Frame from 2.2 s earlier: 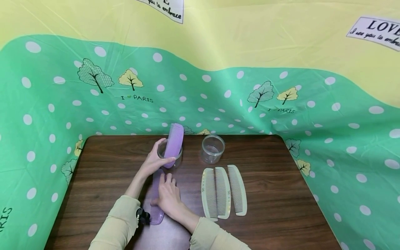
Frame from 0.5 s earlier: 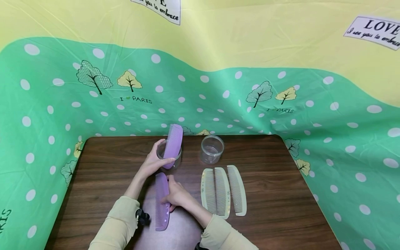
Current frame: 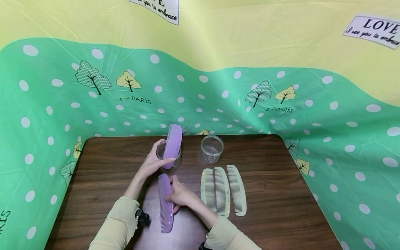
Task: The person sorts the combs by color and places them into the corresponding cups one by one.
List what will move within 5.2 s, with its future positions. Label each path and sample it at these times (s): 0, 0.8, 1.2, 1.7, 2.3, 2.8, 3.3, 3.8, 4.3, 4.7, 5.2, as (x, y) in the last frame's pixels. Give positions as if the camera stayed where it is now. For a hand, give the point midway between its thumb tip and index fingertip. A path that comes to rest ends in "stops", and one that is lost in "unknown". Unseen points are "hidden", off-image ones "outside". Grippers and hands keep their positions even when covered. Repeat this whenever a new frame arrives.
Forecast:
purple comb: (166, 203) (172, 205) (172, 203) (172, 193) (173, 176) (174, 165) (173, 155) (175, 143) (176, 136) (175, 135) (173, 141)
right hand: (171, 192) (178, 197) (178, 195) (179, 185) (182, 170) (182, 158) (183, 148) (184, 138) (186, 131) (185, 130) (182, 135)

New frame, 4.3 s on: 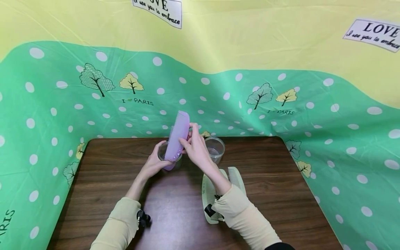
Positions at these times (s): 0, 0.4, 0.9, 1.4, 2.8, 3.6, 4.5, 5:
purple comb: (177, 137) (177, 136) (174, 142) (172, 146) stops
right hand: (188, 132) (187, 131) (184, 137) (182, 141) (187, 143) (191, 150) (201, 160) (204, 163)

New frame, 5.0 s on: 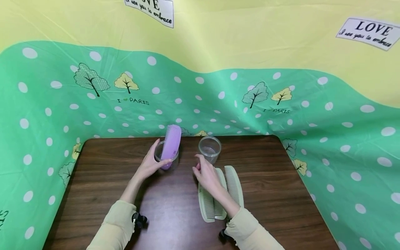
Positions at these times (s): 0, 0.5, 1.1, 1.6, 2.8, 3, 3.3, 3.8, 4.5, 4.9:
left hand: (170, 149) (173, 142) (198, 143) (207, 143) (211, 146) (212, 146) (212, 146) (214, 146) (212, 148) (210, 151)
right hand: (200, 162) (207, 163) (218, 163) (229, 161) (238, 174) (238, 177) (240, 180) stops

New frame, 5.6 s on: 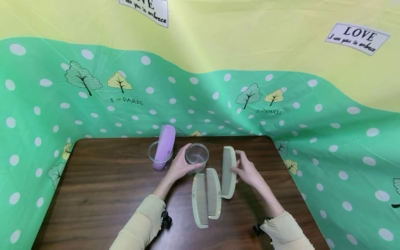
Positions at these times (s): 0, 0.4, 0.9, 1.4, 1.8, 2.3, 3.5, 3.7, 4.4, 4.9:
pale green comb: (229, 172) (225, 155) (221, 142) (217, 137) (212, 137) (205, 137) (199, 147) (200, 148) stops
right hand: (239, 160) (236, 144) (233, 133) (230, 129) (224, 129) (218, 130) (209, 138) (209, 139) (211, 141) (210, 143)

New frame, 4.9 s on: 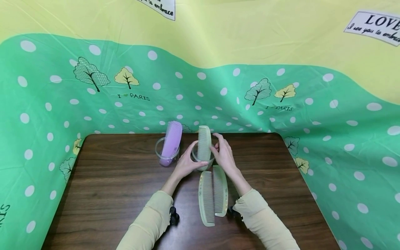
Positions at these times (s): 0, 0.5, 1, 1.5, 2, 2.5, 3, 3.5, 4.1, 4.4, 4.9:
right hand: (218, 140) (224, 142) (228, 148) (231, 154) (232, 161) (229, 170) (228, 177) (227, 182) stops

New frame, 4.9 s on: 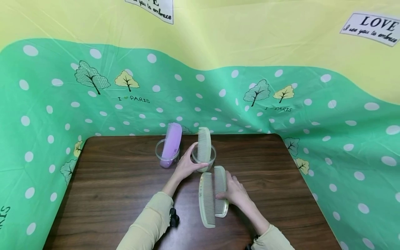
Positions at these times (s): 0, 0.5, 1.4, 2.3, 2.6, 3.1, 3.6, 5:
pale green comb with yellow pattern: (221, 192) (224, 190) (227, 179) (229, 163) (230, 158) (228, 151) (226, 145) (213, 136)
right hand: (228, 184) (232, 180) (238, 170) (241, 158) (242, 154) (242, 146) (239, 140) (225, 131)

